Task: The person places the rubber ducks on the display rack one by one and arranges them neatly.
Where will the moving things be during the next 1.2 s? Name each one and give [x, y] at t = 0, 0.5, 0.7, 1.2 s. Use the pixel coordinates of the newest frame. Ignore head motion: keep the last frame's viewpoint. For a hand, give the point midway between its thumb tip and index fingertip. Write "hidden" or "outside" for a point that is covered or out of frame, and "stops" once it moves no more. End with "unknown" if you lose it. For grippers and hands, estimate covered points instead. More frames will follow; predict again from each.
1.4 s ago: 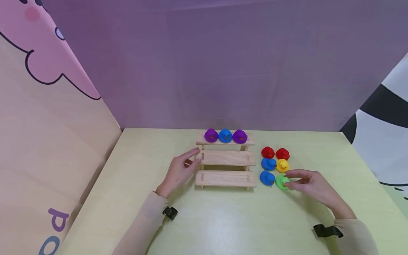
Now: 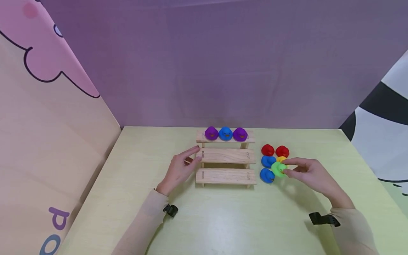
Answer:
green rubber duck: [279, 169] [270, 160] [265, 156] [256, 151]
right hand: [287, 165] [280, 157] [275, 154] [265, 149]

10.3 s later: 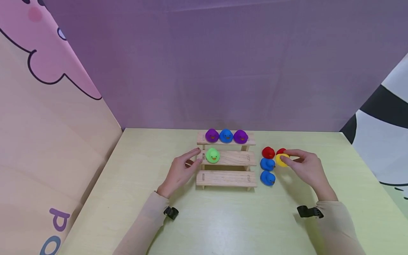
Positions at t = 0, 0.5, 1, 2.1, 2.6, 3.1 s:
yellow rubber duck: [282, 160] [275, 159] [269, 159] [259, 156] [252, 156] [243, 155]
right hand: [287, 153] [281, 152] [277, 151] [267, 151] [260, 152] [250, 152]

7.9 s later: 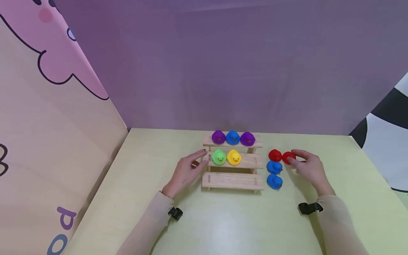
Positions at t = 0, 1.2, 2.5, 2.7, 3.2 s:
red rubber duck: [289, 157] [291, 155] [263, 154] [259, 155] [251, 159]
right hand: [294, 153] [297, 150] [271, 150] [267, 152] [258, 155]

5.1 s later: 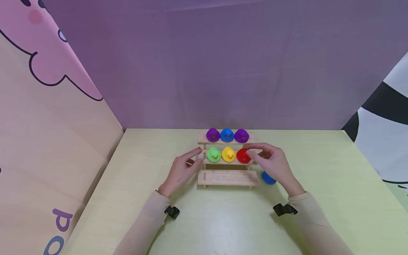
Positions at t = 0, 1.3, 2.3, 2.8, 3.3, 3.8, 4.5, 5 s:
right hand: [253, 149] [272, 157] [276, 167] [278, 168] [275, 171] stops

